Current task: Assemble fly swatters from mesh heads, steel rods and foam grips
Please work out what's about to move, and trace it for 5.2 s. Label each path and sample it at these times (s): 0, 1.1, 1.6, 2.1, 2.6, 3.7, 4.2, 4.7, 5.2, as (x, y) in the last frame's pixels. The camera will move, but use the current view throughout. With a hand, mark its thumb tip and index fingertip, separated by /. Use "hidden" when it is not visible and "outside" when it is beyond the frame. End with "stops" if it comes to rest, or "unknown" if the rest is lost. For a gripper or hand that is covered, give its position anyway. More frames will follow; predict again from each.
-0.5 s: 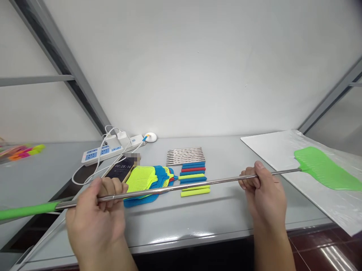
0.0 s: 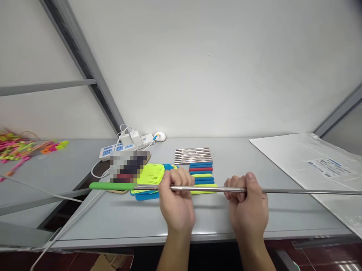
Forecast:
green fly swatter: (255, 190) (249, 189) (234, 186) (209, 184) (216, 182) (269, 184) (250, 176) (241, 188) (211, 187)
left hand: (168, 170)/(175, 194) (123, 174)/(127, 204) (174, 171)/(182, 194) (157, 165)/(165, 190) (154, 164)/(158, 189) (179, 172)/(190, 185) (126, 175)/(122, 187) (128, 180)/(133, 189) (116, 185)/(115, 194)
right hand: (248, 172)/(246, 199) (285, 168)/(292, 191) (251, 167)/(251, 192) (271, 166)/(266, 192) (290, 165)/(285, 187) (247, 176)/(233, 177) (245, 167)/(228, 162) (234, 171)/(218, 169) (271, 169)/(243, 162)

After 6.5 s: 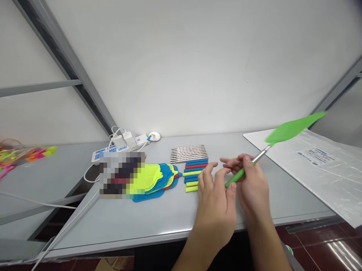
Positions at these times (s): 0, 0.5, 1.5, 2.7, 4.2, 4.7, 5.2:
green fly swatter: (261, 154) (242, 155) (231, 153) stops
telescopic steel rod: hidden hidden (187, 149) (238, 165) (218, 195) (198, 186) (196, 190)
neon yellow foam grip: (195, 189) (195, 189) (195, 189) (199, 199) (205, 206) (199, 199) (198, 201)
left hand: (232, 183)/(233, 172) (181, 201)/(187, 198) (189, 196)/(191, 191) (192, 200)/(193, 200) (210, 203)/(212, 202) (200, 205)/(204, 203) (198, 204)/(203, 205)
right hand: (245, 158)/(238, 159) (250, 168)/(246, 159) (177, 146)/(178, 148) (260, 123)/(254, 141) (229, 163)/(227, 187) (195, 166)/(193, 184) (192, 177)/(194, 194)

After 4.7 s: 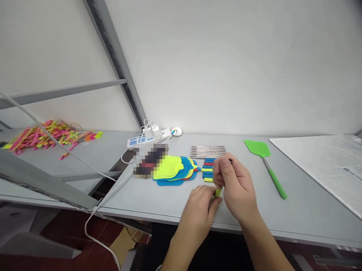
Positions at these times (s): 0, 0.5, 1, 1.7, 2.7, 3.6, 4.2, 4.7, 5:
telescopic steel rod: (223, 178) (219, 182) (222, 183) (201, 178) (134, 184) (223, 188) stops
neon yellow foam grip: (217, 193) (216, 195) (218, 196) hidden (127, 211) (209, 192) stops
neon yellow mesh swatter head: (169, 167) (169, 167) (169, 167) (169, 167) (167, 174) (272, 176) (271, 181) (270, 180) (268, 180)
left hand: (218, 198)/(222, 197) (216, 198)/(220, 200) (217, 199)/(220, 201) (207, 199)/(210, 187) (133, 199)/(135, 192) (208, 197)/(215, 186) stops
right hand: (222, 159)/(218, 175) (216, 169)/(216, 185) (220, 171)/(218, 186) (192, 176)/(188, 188) (171, 182)/(172, 182) (268, 183)/(262, 183) (265, 188)/(258, 199) stops

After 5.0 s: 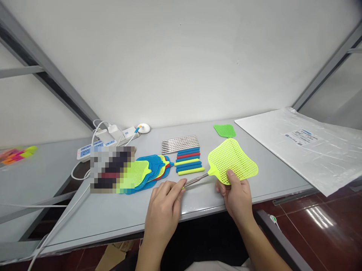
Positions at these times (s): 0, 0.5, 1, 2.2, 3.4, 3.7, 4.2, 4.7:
telescopic steel rod: (196, 179) (193, 180) (194, 180) (211, 189) (211, 189) (222, 193) (196, 184) (230, 182)
neon yellow foam grip: (182, 188) (171, 191) (172, 189) (196, 197) (150, 209) (160, 201) (55, 219) (106, 209)
neon yellow mesh swatter head: (232, 162) (230, 164) (231, 166) (251, 171) (272, 170) (293, 187) (313, 161) (340, 161)
left hand: (181, 192)/(187, 181) (175, 192)/(185, 180) (175, 188)/(186, 180) (201, 203)/(208, 185) (188, 195)/(194, 192) (192, 194)/(197, 192) (105, 199)/(114, 197) (140, 195)/(152, 190)
right hand: (228, 170)/(225, 181) (222, 173)/(221, 181) (222, 174)/(224, 184) (219, 175)/(225, 194) (233, 174)/(236, 191) (218, 186)/(222, 204) (256, 161)/(256, 179) (238, 171)/(233, 187)

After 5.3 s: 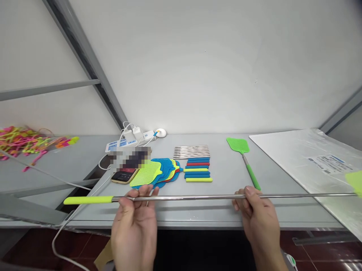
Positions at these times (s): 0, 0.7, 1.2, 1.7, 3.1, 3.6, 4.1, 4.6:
telescopic steel rod: (232, 196) (202, 200) (208, 190) (204, 191) (267, 193) (286, 201) (239, 198) (227, 193)
neon yellow foam grip: (88, 200) (60, 225) (88, 207) (107, 195) (149, 198) (177, 199) (129, 192) (129, 190)
neon yellow mesh swatter head: (356, 183) (344, 177) (354, 185) outside hidden hidden (355, 203) (337, 194)
left hand: (127, 194)/(137, 195) (155, 199)/(170, 192) (135, 187)/(151, 189) unknown
right hand: (241, 190)/(244, 214) (234, 188)/(231, 203) (254, 183)/(246, 200) (288, 183)/(275, 193) (253, 187)/(243, 194) (234, 195)/(219, 195) (229, 200)/(230, 196) (270, 186)/(251, 185)

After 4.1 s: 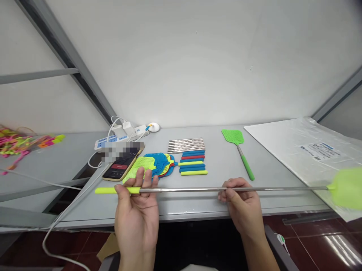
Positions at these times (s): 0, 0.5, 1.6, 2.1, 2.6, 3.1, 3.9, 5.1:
telescopic steel rod: (233, 189) (222, 185) (207, 183) (193, 183) (222, 179) (238, 156) (231, 150) (232, 151)
neon yellow foam grip: (117, 190) (118, 189) (132, 193) (144, 189) (194, 185) (241, 172) (237, 159) (241, 168)
neon yellow mesh swatter head: (348, 188) (332, 180) (296, 170) (256, 176) (260, 172) (228, 116) (220, 137) (223, 136)
left hand: (119, 185)/(133, 180) (101, 181)/(97, 184) (110, 188)/(110, 196) (119, 184)/(125, 195) (172, 181)/(185, 187) (233, 197)/(239, 198) (170, 180)/(172, 177) (172, 182)/(174, 180)
right hand: (224, 191)/(225, 187) (264, 175)/(246, 176) (277, 174)/(256, 165) (251, 177)/(244, 166) (234, 179)/(227, 171) (235, 171)/(228, 166) (240, 160)/(240, 156) (244, 174)/(251, 174)

